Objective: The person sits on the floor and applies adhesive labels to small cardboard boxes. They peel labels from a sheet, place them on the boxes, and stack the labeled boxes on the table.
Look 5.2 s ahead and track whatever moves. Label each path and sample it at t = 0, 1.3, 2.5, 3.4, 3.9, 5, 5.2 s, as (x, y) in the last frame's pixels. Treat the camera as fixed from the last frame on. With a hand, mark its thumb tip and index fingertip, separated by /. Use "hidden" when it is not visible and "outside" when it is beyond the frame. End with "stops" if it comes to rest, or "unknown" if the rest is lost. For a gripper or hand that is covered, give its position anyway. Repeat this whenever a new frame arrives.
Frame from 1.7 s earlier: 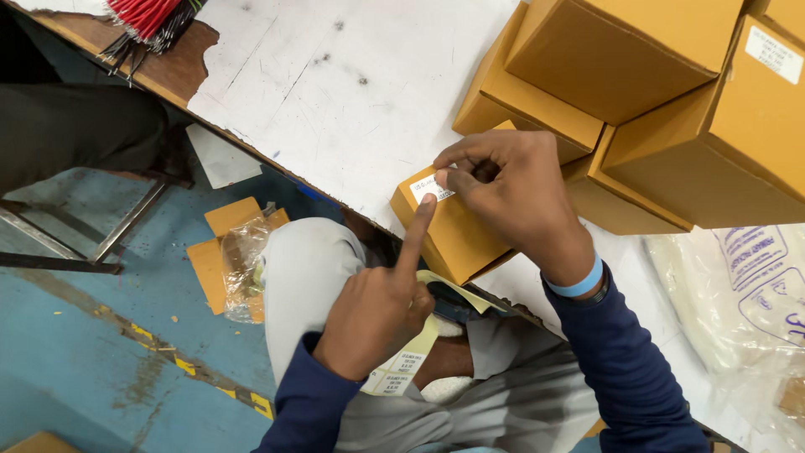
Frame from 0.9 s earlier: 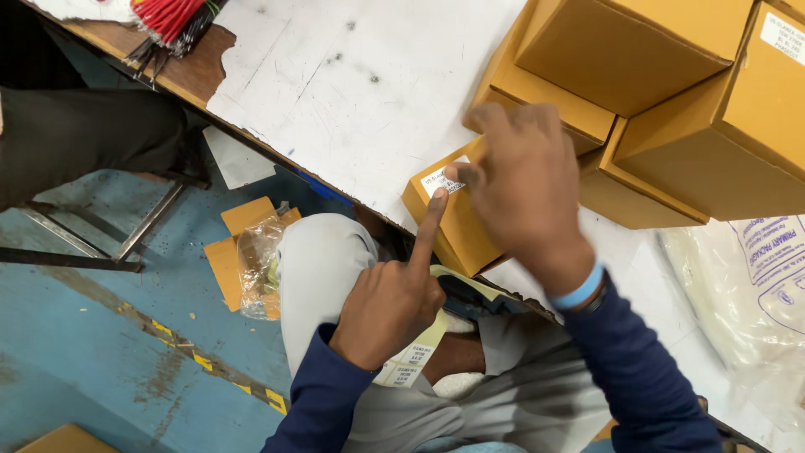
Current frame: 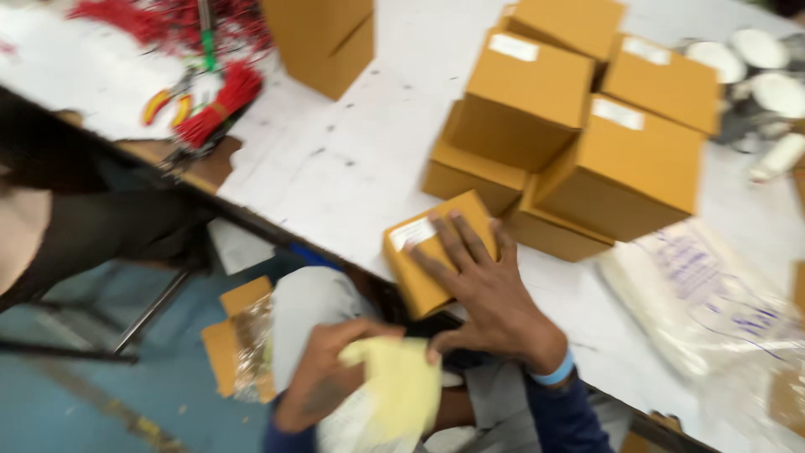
small cardboard box: (440, 252) (589, 73) stops
small cardboard box: (318, 23) hidden hidden (397, 256) (397, 256) (397, 256) (403, 254)
yellow label sheet: (392, 390) (378, 375) (399, 264) (372, 239) (313, 376) (402, 365) (400, 352)
white printed label: hidden hidden hidden hidden (420, 216) (389, 264) (386, 266)
left hand: (389, 353)/(397, 331) (378, 357)/(384, 341) (372, 215)/(383, 217) (353, 225)/(358, 211) (322, 294)/(329, 265) (380, 349)/(382, 277) (379, 343)/(364, 273)

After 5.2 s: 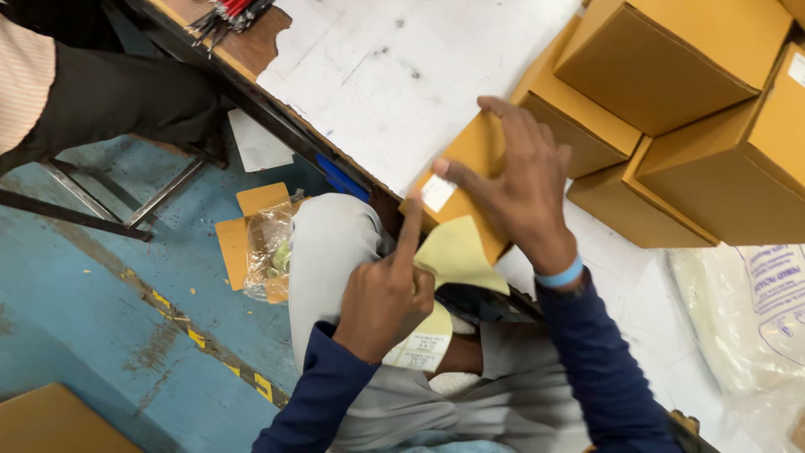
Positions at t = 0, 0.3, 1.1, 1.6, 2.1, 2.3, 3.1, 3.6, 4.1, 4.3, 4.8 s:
small cardboard box: (472, 182) (454, 190) (737, 70) stops
small cardboard box: outside outside outside outside (417, 94) (426, 116) (472, 235) stops
yellow label sheet: (440, 289) (435, 287) (283, 262) (297, 275) (381, 265) (439, 137) (441, 161) (409, 142) (387, 342) (392, 333) (403, 335)
white printed label: (438, 191) (429, 184) outside outside hidden hidden hidden hidden hidden hidden hidden
white printed label: hidden hidden hidden hidden hidden (549, 200) (489, 248) (471, 234) (458, 191) (443, 198) (433, 198)
left hand: (415, 274)/(415, 196) (411, 268)/(381, 202) (265, 257)/(301, 232) (271, 259)/(311, 232) (334, 202)/(346, 177) (403, 140)/(405, 129) (433, 155)/(437, 138) (395, 145)/(394, 124) (380, 300)/(402, 241) (388, 298)/(414, 210) (389, 292)/(421, 204)
right hand: (445, 182)/(480, 118) (471, 188)/(462, 134) outside outside (392, 141)/(437, 66) (456, 252)/(504, 185) (524, 236)/(525, 228) (503, 225)/(513, 225) (469, 180)/(478, 165) (453, 183)/(462, 162) (443, 183)/(458, 168)

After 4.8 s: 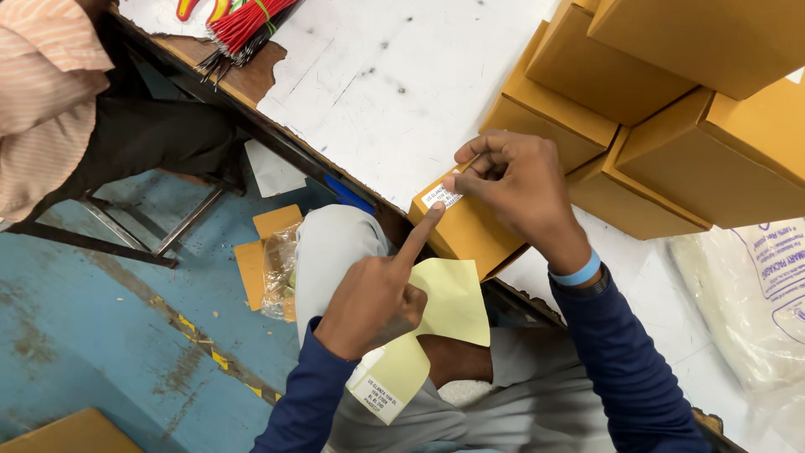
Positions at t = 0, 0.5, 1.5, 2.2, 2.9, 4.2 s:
small cardboard box: (472, 224) (472, 224) (732, 286) outside outside outside
yellow label sheet: (421, 333) (419, 324) (272, 238) (386, 256) (577, 304) (496, 147)
white printed label: (441, 196) (447, 191) (793, 239) outside outside outside
left hand: (405, 293)/(430, 203) (411, 290)/(413, 197) (239, 264)/(230, 246) (351, 249)/(356, 236) (576, 372)/(582, 329) (486, 158)/(481, 143)
right hand: (449, 180)/(463, 165) (448, 171)/(507, 113) (501, 398)/(500, 303) (418, 404)/(405, 345) (608, 363)/(625, 332) (671, 298)/(674, 301)

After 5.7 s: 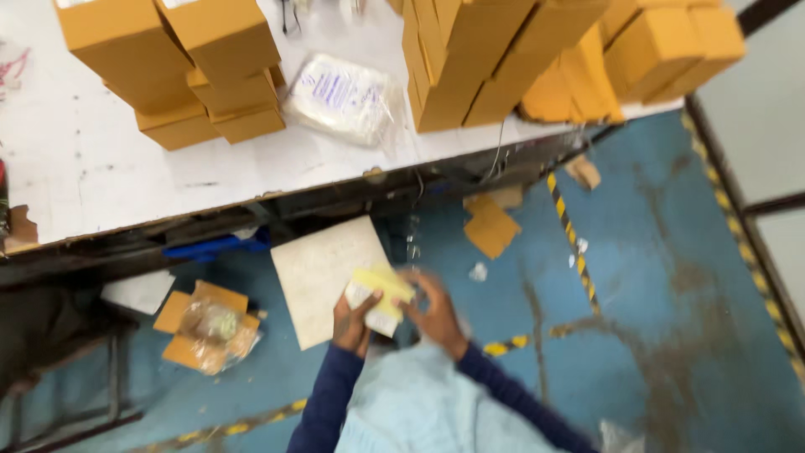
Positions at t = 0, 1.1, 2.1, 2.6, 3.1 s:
yellow label sheet: (380, 297) (428, 181) (373, 276) outside outside
left hand: (380, 293)/(374, 277) (396, 218)/(382, 196) (358, 271)/(354, 267) (353, 254)/(362, 248) (364, 291)/(368, 286)
right hand: (393, 302)/(398, 274) (431, 172)/(429, 162) (384, 274)/(382, 253) outside outside

